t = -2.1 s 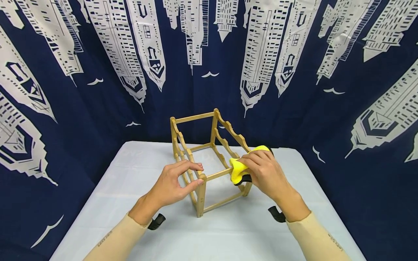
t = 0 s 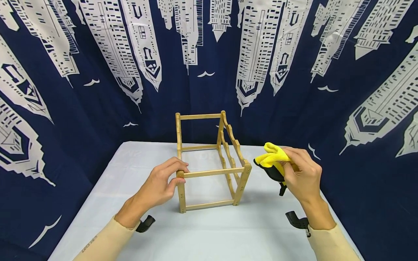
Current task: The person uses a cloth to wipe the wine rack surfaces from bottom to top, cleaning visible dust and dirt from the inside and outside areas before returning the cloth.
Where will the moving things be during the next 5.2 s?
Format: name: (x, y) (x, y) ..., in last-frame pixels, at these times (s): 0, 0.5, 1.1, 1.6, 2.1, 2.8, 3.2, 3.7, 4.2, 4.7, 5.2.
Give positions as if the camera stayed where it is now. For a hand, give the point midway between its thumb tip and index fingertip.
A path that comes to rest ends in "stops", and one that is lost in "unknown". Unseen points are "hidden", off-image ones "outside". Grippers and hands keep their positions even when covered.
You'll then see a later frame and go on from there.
wooden wine rack: (207, 157) (204, 158) (198, 156) (198, 156) (197, 155) (197, 156) (197, 157) (197, 157) (196, 157) (199, 156) (205, 155)
yellow cloth with black trim: (274, 163) (266, 177) (253, 186) (229, 191) (217, 196) (215, 220) (216, 222) (229, 210) (248, 198) (253, 191) (250, 189)
left hand: (191, 177) (177, 173) (165, 160) (182, 165) (209, 174) (212, 176) (213, 177) (220, 178) (218, 179) (205, 178) (191, 172)
right hand: (285, 153) (275, 168) (258, 177) (235, 182) (224, 188) (220, 213) (220, 214) (233, 203) (254, 192) (259, 185) (256, 183)

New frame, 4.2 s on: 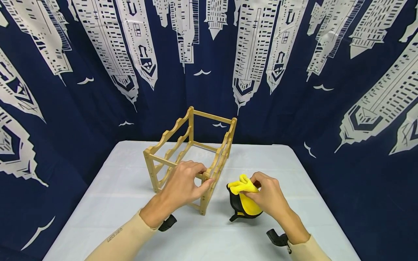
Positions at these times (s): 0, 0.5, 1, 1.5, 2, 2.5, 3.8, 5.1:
wooden wine rack: (193, 156) (195, 155) (201, 154) (210, 154) (219, 154) stops
yellow cloth with black trim: (245, 197) (250, 189) (246, 188) (240, 186) (226, 190) (198, 195) (187, 204) (237, 204)
left hand: (214, 178) (201, 177) (187, 172) (183, 165) (185, 157) stops
right hand: (250, 190) (256, 184) (252, 181) (246, 181) (232, 183) (202, 189) (186, 195) (240, 194)

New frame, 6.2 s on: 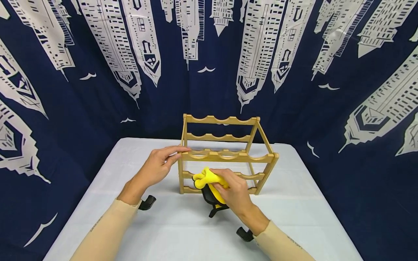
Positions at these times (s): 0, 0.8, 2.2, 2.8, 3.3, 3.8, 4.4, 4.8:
yellow cloth with black trim: (212, 187) (188, 183) (232, 187) (259, 187) (258, 186) (220, 176) (188, 165) (199, 165)
right hand: (216, 177) (189, 173) (234, 178) (262, 178) (260, 178) (225, 168) (193, 156) (203, 162)

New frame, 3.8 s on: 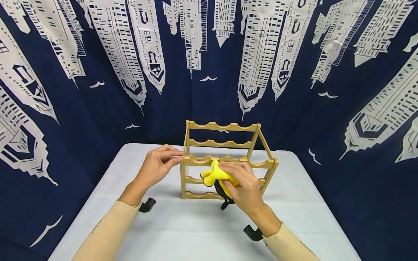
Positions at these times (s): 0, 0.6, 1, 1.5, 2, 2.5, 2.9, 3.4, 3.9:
yellow cloth with black trim: (220, 180) (189, 169) (199, 169) (219, 171) (235, 171) (260, 172) (271, 173) (291, 177) (291, 188)
right hand: (225, 172) (194, 160) (204, 167) (225, 162) (242, 166) (267, 165) (279, 161) (304, 163) (300, 175)

